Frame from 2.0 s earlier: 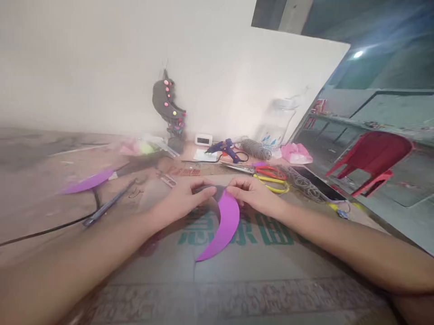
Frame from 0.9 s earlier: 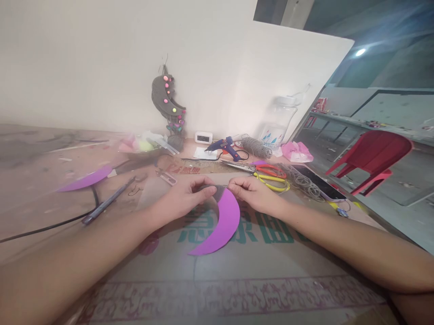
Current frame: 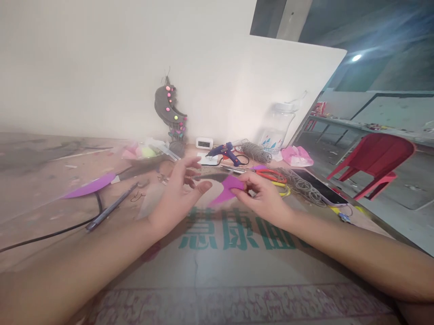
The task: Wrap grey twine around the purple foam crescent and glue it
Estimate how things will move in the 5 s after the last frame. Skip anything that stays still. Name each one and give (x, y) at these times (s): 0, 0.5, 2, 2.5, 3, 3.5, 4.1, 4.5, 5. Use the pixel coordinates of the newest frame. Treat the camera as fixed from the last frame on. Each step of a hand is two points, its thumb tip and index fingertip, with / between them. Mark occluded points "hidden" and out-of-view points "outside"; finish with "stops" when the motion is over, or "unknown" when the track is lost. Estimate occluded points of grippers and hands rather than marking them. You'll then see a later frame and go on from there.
purple foam crescent with grey twine: (229, 188) (229, 187) (228, 185) (227, 187) (224, 182) (222, 179) stops
dark blue hot glue gun: (224, 150) (224, 150) (224, 150) (224, 145) (251, 137) (244, 185) (239, 192) stops
left hand: (208, 179)/(201, 161) (211, 186)/(212, 201) (209, 183)/(202, 198) (209, 184)/(204, 199) (205, 179)/(199, 195) stops
right hand: (233, 190)/(235, 190) (242, 190)/(235, 191) (235, 157)/(234, 149) (226, 156)/(227, 155) (247, 147)/(244, 149) (241, 193)/(242, 194) (239, 198)/(247, 199) stops

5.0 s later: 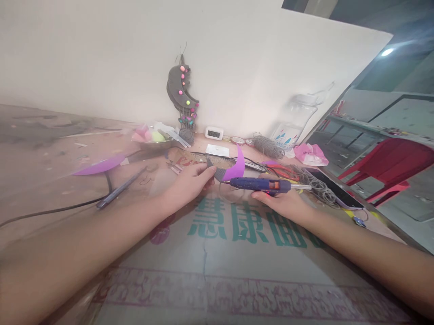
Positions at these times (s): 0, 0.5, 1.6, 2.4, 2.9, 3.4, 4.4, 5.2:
dark blue hot glue gun: (262, 184) (262, 184) (264, 180) (266, 177) (267, 183) (266, 184) (263, 186) (262, 186)
right hand: (250, 191)/(259, 194) (250, 191)/(259, 191) (253, 185)/(259, 185) (255, 182)/(257, 180) (254, 191)/(256, 190) (253, 193)/(257, 192) (251, 194)/(258, 194) (250, 194)/(260, 194)

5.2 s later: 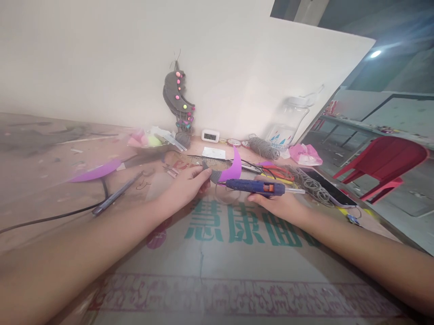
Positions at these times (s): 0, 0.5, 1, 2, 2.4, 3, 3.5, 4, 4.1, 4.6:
purple foam crescent with grey twine: (232, 172) (232, 171) (231, 174) (238, 178) (238, 178) (229, 162) (231, 164) (234, 183) (235, 184) (237, 186)
dark blue hot glue gun: (257, 187) (258, 184) (259, 181) (266, 138) (233, 145) stops
left hand: (212, 169)/(206, 186) (212, 169)/(206, 187) (212, 170)/(207, 187) (216, 172)/(210, 189) (217, 172)/(209, 188) (207, 163)/(205, 180) (211, 166)/(205, 184) (216, 175)/(209, 192) (217, 176)/(210, 192) (218, 180)/(225, 175)
right hand: (246, 196)/(255, 195) (247, 192)/(256, 191) (248, 188)/(256, 187) (260, 142)/(257, 149) (232, 145)/(233, 146) (240, 171)/(228, 167) (217, 191)/(216, 201) (237, 170)/(238, 173) (239, 169)/(239, 173) (238, 169)/(241, 177)

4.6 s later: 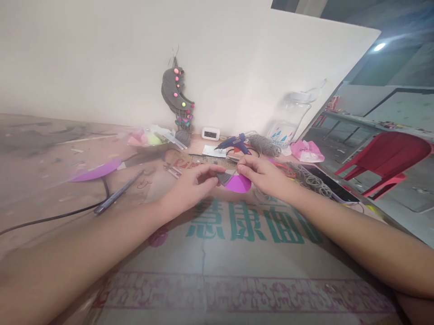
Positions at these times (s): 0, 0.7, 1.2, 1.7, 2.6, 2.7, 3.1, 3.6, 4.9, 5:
left hand: (219, 178)/(226, 172) (222, 186)/(224, 175) (221, 185)/(223, 175) (222, 184)/(223, 175) (222, 184)/(223, 175) (223, 185)/(223, 175) (225, 185)/(223, 176) (222, 180)/(222, 178) (222, 191)/(227, 182) (222, 191)/(227, 182)
right hand: (239, 167)/(242, 175) (240, 166)/(242, 175) (240, 166)/(239, 172) (242, 181)/(234, 167) (238, 179)/(235, 175) (238, 178)/(236, 176) (239, 174)/(238, 181) (237, 176)/(243, 186) stops

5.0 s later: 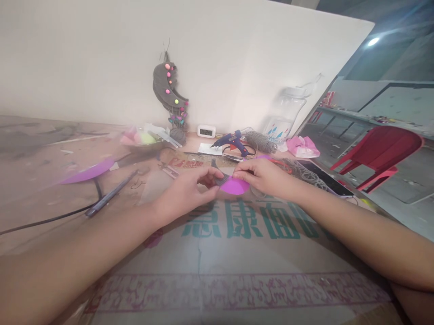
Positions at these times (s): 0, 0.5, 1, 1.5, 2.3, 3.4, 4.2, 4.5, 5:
purple foam crescent with grey twine: (235, 186) (234, 186) (230, 191) (231, 195) (242, 200) (241, 193) stops
left hand: (217, 189)/(223, 180) (214, 178)/(220, 168) (216, 175)/(209, 189) (218, 178)/(211, 192) (219, 178)/(212, 191) (215, 173)/(207, 186) stops
right hand: (235, 174)/(238, 183) (234, 174)/(238, 183) (230, 179)/(232, 184) (231, 180)/(231, 186) (249, 165)/(251, 170) (232, 181)/(227, 178) (229, 179)/(232, 188) (226, 178)/(232, 187) (228, 175)/(225, 177)

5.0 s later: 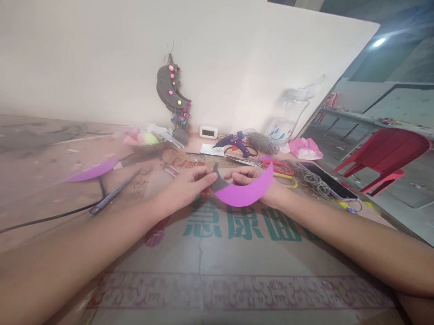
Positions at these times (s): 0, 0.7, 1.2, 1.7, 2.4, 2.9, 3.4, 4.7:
purple foam crescent with grey twine: (244, 194) (242, 169) (244, 170) (245, 172) (247, 172) (247, 172) (248, 174) (243, 189)
left hand: (219, 175)/(212, 188) (215, 171)/(207, 150) (215, 178)/(219, 167) (214, 180)/(220, 169) (214, 179)/(221, 169) (216, 177)/(219, 170) (213, 170)/(212, 164) (217, 174)/(211, 184)
right hand: (230, 176)/(227, 177) (233, 171)/(234, 187) (233, 174)/(232, 185) (228, 180)/(228, 189) (229, 180)/(227, 189) (229, 181)/(227, 191) (227, 182)/(226, 189) (233, 184)/(230, 185)

